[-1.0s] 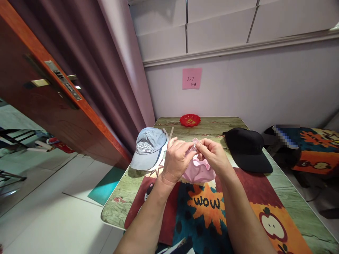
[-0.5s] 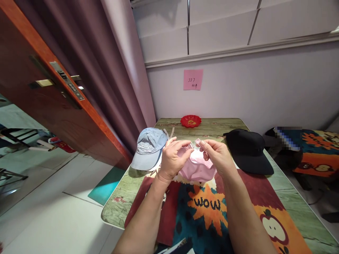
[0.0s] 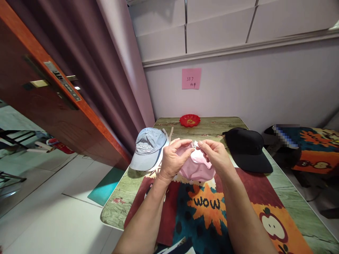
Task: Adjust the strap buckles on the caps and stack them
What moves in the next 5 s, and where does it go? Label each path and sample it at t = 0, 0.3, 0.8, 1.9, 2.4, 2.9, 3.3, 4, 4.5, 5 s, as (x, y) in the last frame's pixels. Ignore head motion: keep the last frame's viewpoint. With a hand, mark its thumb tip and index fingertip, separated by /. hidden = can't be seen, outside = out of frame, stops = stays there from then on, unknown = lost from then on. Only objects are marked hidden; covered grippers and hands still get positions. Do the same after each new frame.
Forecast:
left hand: (194, 149)/(192, 143) (195, 150)/(192, 143) (195, 153)/(194, 147) (193, 155)/(192, 148) (193, 155)/(194, 149) (187, 152)/(191, 146) (188, 150)/(193, 145) (188, 150)/(188, 151) (189, 150)/(187, 153) (190, 151)/(187, 155)
right hand: (198, 142)/(198, 152) (196, 144)/(197, 154) (197, 147)/(199, 156) (194, 149)/(196, 154) (194, 150)/(196, 156) (190, 148)/(192, 153) (191, 146)/(193, 151) (190, 148)/(192, 153) (190, 148)/(191, 152) (190, 153)/(188, 143)

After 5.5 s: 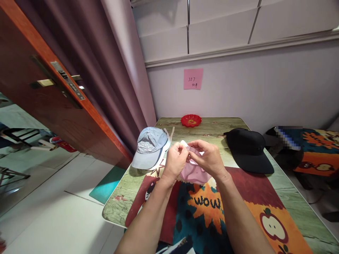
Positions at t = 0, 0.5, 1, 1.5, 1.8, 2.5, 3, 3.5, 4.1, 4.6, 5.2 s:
pink baseball cap: (195, 168) (194, 167) (191, 167) (196, 156) (195, 154) stops
left hand: (188, 149)/(186, 152) (187, 148)/(184, 150) (189, 147)/(186, 154) (188, 142)/(188, 146) (190, 145)/(191, 152) (185, 145)/(187, 149) (183, 147)/(182, 152) unknown
right hand: (190, 152)/(188, 147) (190, 152)/(188, 147) (189, 152)/(186, 148) (207, 148)/(207, 149) (195, 153)/(194, 143) (192, 151)/(189, 147) (198, 156)/(194, 147) (199, 153)/(196, 147) (193, 153)/(191, 149) (193, 154)/(188, 150) (194, 150)/(189, 148)

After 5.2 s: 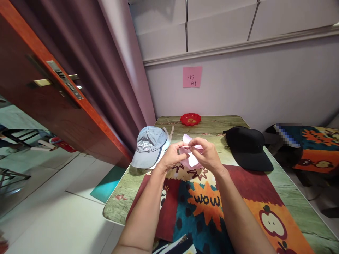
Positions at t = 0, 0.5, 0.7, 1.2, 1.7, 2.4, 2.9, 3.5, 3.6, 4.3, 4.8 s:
pink baseball cap: (192, 152) (194, 154) (195, 155) stops
left hand: (189, 157)/(193, 150) (196, 152)/(193, 146) (196, 153)/(195, 148) (195, 156)/(194, 150) (196, 155)/(197, 151) (197, 155)/(199, 152) (196, 155)/(200, 153) (198, 156)/(201, 157) stops
right hand: (193, 149)/(188, 147) (197, 143)/(196, 148) (198, 142)/(197, 148) (197, 146)/(200, 152) (199, 150)/(203, 154) (200, 152)/(201, 155) (198, 151)/(203, 156) (201, 155)/(205, 159) (201, 155)/(205, 159) (199, 153)/(202, 155) (198, 154)/(202, 157)

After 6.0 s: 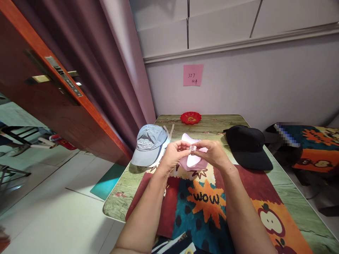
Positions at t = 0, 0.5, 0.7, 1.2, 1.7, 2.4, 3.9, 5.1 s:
left hand: (196, 151)/(193, 147) (194, 149)/(191, 145) (192, 149)/(187, 142) (183, 147)/(178, 142) (189, 149)/(191, 152) (189, 148)/(189, 152) (182, 147)/(183, 145) (161, 138)/(171, 133)
right hand: (192, 151)/(191, 149) (192, 151)/(190, 148) (191, 151)/(190, 147) (194, 149)/(193, 147) (192, 154)/(190, 146) (194, 147)/(199, 155) (211, 151)/(207, 147) (207, 135)/(189, 141)

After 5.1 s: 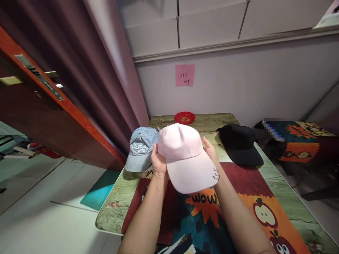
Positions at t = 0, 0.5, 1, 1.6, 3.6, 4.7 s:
pink baseball cap: (185, 155) (179, 152) (208, 141) (244, 128) (250, 149) (260, 115)
black baseball cap: (240, 143) (240, 143) (240, 143) (240, 143) (240, 143) (208, 139)
left hand: (155, 142)/(166, 136) (157, 141)/(164, 136) (192, 169)/(193, 171) (191, 169)/(192, 173) (193, 169)/(193, 170) (196, 145)/(196, 144)
right hand: (202, 136)/(185, 143) (205, 169)/(199, 165) unknown

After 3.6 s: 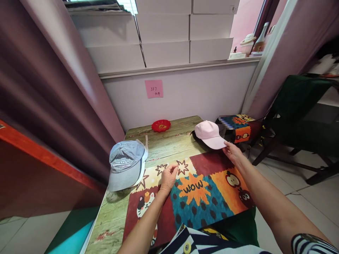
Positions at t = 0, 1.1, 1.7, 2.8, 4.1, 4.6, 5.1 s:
pink baseball cap: (210, 135) (207, 114) (210, 122) (205, 123) (202, 127) stops
black baseball cap: (199, 141) (180, 145) (184, 110) (200, 140) (201, 138) (204, 120) (202, 135)
left hand: (180, 167)/(180, 168) (178, 146)/(177, 146) (178, 116)/(181, 113) (196, 141)/(199, 139) (190, 162)/(187, 166) (185, 168)/(186, 168) (185, 167)/(187, 168)
right hand: (223, 142)/(225, 142) (213, 147)/(214, 146) (212, 150)/(214, 150) (211, 150)/(211, 149) (211, 146)/(214, 148) (214, 127)/(214, 129) (213, 141)/(217, 142)

